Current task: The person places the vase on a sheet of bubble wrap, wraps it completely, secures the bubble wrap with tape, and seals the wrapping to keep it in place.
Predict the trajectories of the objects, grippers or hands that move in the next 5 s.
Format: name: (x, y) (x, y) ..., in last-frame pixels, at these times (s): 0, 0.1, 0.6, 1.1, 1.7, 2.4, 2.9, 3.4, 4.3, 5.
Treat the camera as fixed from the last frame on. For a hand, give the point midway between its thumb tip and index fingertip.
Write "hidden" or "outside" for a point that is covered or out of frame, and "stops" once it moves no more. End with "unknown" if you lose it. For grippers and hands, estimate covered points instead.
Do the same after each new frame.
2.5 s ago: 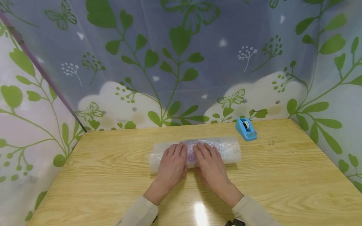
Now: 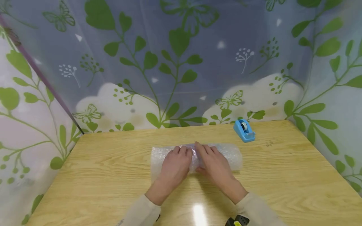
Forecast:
vase rolled in bubble wrap: (196, 159) (195, 159) (194, 157) (193, 156) (193, 156) (194, 160) (196, 167) stops
left hand: (187, 155) (188, 155) (184, 156) (184, 154) (184, 152) (187, 156) (187, 162) (188, 163) (186, 160) (186, 159)
right hand: (195, 155) (196, 156) (193, 156) (192, 154) (193, 151) (193, 156) (195, 162) (194, 163) (195, 163) (196, 157)

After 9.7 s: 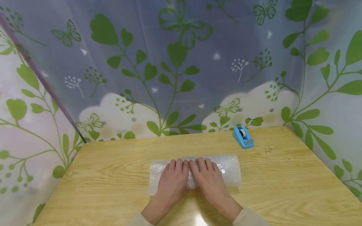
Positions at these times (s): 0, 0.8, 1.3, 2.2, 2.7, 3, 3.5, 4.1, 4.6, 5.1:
left hand: (184, 168) (187, 175) (188, 172) (187, 169) (185, 170) (185, 172) (187, 171) (188, 171) stops
right hand: (195, 165) (192, 175) (192, 172) (190, 168) (188, 167) (189, 168) (190, 168) (192, 168) (191, 171) (193, 172)

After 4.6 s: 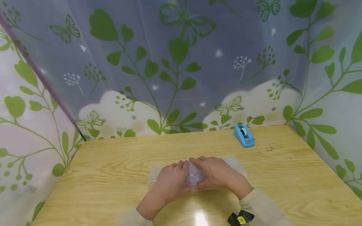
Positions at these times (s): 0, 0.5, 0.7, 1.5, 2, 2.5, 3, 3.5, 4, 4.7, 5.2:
left hand: (189, 173) (190, 173) (190, 173) (189, 172) (188, 172) (190, 172) (190, 173) (189, 170) (187, 164) (186, 169) (189, 173)

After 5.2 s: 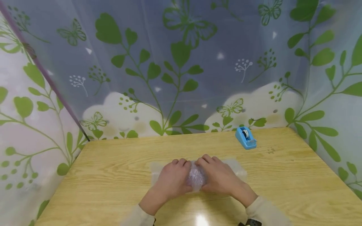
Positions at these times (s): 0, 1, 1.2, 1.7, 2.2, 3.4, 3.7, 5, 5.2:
right hand: (197, 173) (196, 166) (196, 167) (196, 169) stops

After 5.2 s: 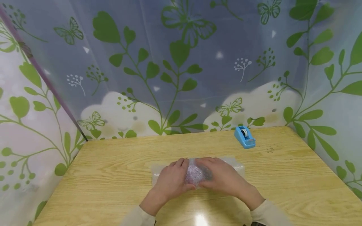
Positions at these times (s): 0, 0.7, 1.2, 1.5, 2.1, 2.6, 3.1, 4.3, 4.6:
right hand: (197, 169) (248, 137) (249, 141) (247, 141) (246, 136) (245, 138) stops

